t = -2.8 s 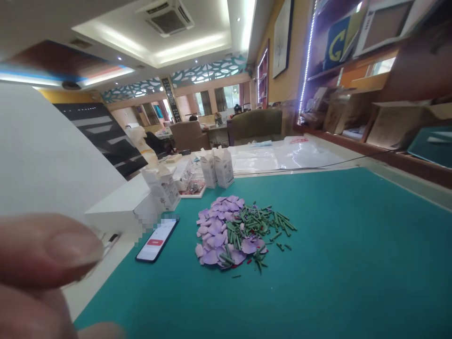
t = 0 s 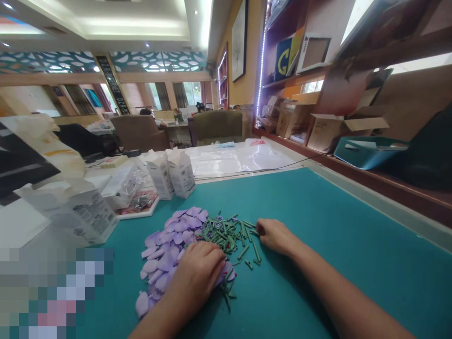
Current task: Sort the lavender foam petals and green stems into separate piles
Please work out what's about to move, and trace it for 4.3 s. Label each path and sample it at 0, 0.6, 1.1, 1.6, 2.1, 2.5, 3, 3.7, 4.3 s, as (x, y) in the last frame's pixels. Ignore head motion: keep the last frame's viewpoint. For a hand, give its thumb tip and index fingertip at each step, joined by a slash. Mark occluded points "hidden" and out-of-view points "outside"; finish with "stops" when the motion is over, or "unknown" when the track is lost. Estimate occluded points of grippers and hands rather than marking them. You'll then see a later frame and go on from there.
long green stem: (250, 225) hidden hidden hidden hidden (279, 210) stops
long green stem: (252, 232) (252, 232) (252, 222) (260, 215) (267, 210) hidden hidden (269, 210) hidden
long green stem: hidden hidden hidden (245, 224) (245, 224) (250, 217) (256, 216) (265, 214) hidden
left hand: (221, 258)/(224, 264) (252, 273)/(258, 268) (243, 268)/(246, 266) (244, 270)/(249, 254) (242, 271)/(244, 256) (245, 264)/(246, 255) (249, 289)/(253, 276) (239, 279)/(243, 268) (235, 273)/(240, 265)
right hand: (266, 237)/(259, 235) (269, 213)/(265, 210) (260, 226)/(253, 224) (263, 218)/(260, 214) (267, 212)/(263, 210) (258, 218)/(258, 220) (256, 219)/(252, 219) (252, 229)/(249, 229) (256, 224)/(250, 221)

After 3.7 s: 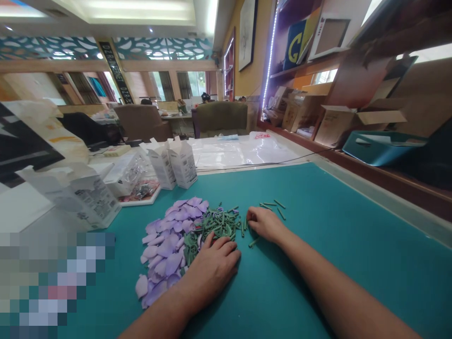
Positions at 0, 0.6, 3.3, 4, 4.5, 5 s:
long green stem: (254, 241) (254, 241) (254, 241) (253, 217) (267, 204) hidden
right hand: (252, 222)/(249, 222) (256, 216)/(250, 213) (259, 211)/(254, 210) (265, 218)/(261, 220) (271, 204)/(268, 206) (249, 223)/(245, 221)

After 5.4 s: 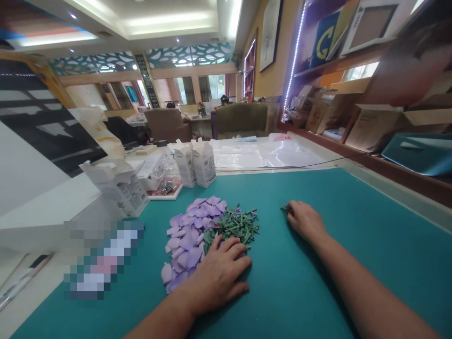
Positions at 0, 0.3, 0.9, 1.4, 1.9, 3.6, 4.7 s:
left hand: (250, 290)/(251, 267) (245, 278)/(247, 261) (254, 293)/(252, 271) (254, 291)/(251, 273) (252, 293)/(250, 274) (101, 254)/(117, 242) (161, 244)/(174, 232)
right hand: (291, 212)/(287, 212) (278, 211)/(271, 210) (257, 216)/(260, 221) unknown

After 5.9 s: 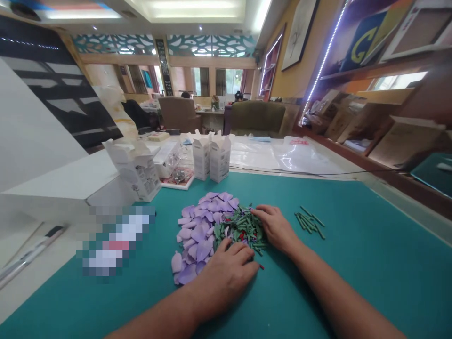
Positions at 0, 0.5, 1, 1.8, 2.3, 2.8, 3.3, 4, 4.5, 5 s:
green stem: hidden hidden hidden (256, 214) (268, 208) (293, 208) hidden hidden hidden hidden
green stem: hidden hidden hidden hidden hidden hidden hidden (262, 240) (299, 213) (299, 216)
left hand: (253, 272)/(257, 271) (252, 276)/(257, 276) (251, 276)/(257, 276) (252, 279)/(255, 278) (253, 282)/(256, 281) (252, 279)/(257, 278) (253, 273)/(249, 280) (252, 274)/(251, 278) stops
right hand: (262, 219)/(249, 213) (260, 221)/(255, 220) (295, 209)/(290, 207) (258, 213)/(256, 214) (277, 212)/(275, 213) (292, 210)/(290, 211) (269, 244)/(263, 248) (268, 242)/(264, 246) (305, 218)/(302, 218) (272, 234)/(272, 238)

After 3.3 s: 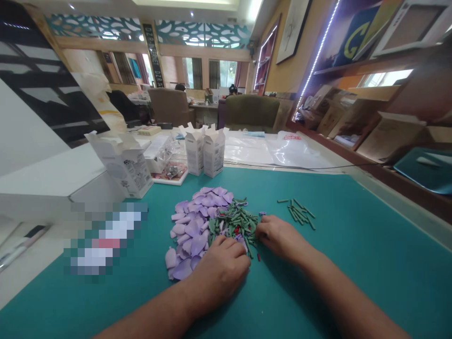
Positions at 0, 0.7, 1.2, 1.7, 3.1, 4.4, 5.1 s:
green stem: hidden (257, 233) (292, 206) (292, 209) hidden hidden hidden
green stem: hidden hidden hidden hidden (294, 208) (282, 216) (282, 216)
green stem: hidden hidden hidden hidden hidden (235, 237) (285, 203)
left hand: (247, 265)/(244, 272) (247, 266)/(246, 270) (246, 266)/(247, 270) (246, 265)/(246, 268) (227, 247)/(227, 251) (232, 244)/(231, 247) (221, 239)/(217, 245)
right hand: (263, 236)/(257, 241) (262, 234)/(258, 238) (297, 211)/(294, 211) (266, 227)/(266, 231) (300, 212)/(301, 214) (241, 239)/(239, 240) (289, 209)/(285, 205)

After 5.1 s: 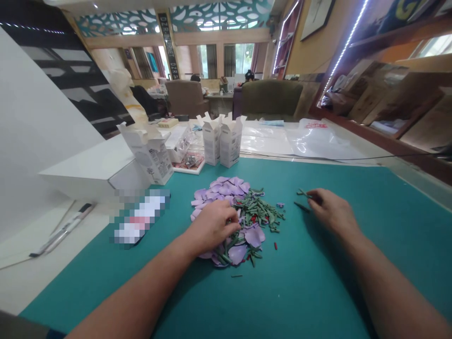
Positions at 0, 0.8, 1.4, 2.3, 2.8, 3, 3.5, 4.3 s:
green stem: hidden hidden (252, 228) (309, 199) stops
left hand: (237, 225)/(233, 229) (234, 237)/(232, 240) (248, 231)/(248, 230) (231, 212)/(234, 215) (226, 220)/(225, 221) (229, 220)/(223, 223) (225, 227)/(227, 225) (228, 234)/(228, 231)
right hand: (309, 200)/(304, 197) (303, 197)/(299, 196) (257, 231)/(256, 234) (315, 198)/(314, 196) (285, 209)/(284, 212) stops

